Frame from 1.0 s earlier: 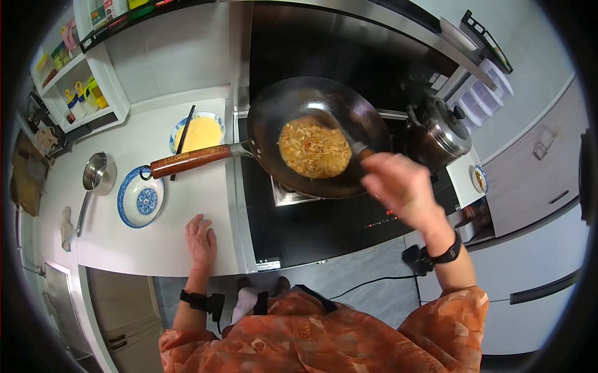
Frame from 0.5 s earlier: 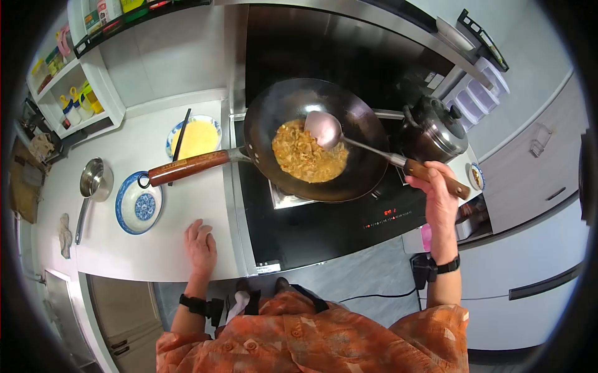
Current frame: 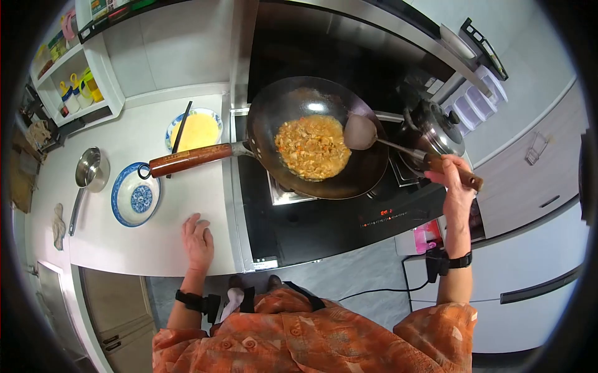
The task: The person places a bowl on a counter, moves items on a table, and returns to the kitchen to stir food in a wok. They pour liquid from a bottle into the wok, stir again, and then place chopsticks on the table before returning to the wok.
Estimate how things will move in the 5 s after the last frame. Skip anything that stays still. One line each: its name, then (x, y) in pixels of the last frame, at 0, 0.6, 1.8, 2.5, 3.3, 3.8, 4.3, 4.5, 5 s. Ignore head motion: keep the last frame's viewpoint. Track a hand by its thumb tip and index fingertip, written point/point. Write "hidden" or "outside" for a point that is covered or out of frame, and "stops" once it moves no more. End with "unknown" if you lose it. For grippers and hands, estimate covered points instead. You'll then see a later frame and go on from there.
metal spatula with wooden handle: (411, 152) (382, 143) (358, 114) (391, 123) (380, 111) (363, 107) (353, 99) (358, 101) (382, 128)
right hand: (445, 163)/(442, 157) (423, 158)/(419, 150) (408, 108)/(402, 102) (431, 103)/(426, 101) (415, 96)/(411, 97) (391, 103)/(389, 99) (396, 70)/(390, 74) (392, 75)/(388, 77) (432, 107)/(427, 103)

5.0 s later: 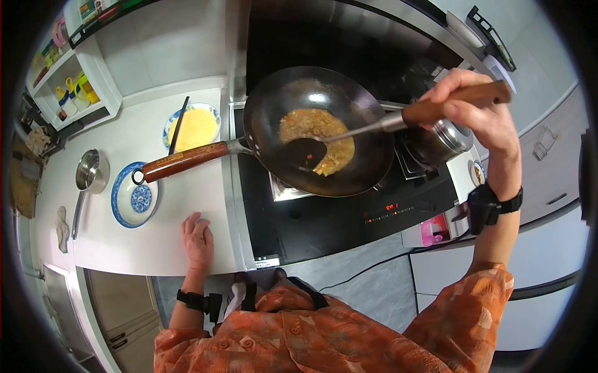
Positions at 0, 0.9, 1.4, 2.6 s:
metal spatula with wooden handle: (387, 122) (394, 95) (344, 148) (311, 179)
left hand: (205, 231)/(206, 225) (205, 230)/(207, 225) (205, 230)/(207, 224) (340, 263)/(342, 260)
right hand: (444, 102)/(438, 96) (430, 85)/(426, 85) (369, 189)/(362, 175) (456, 257)/(455, 253)

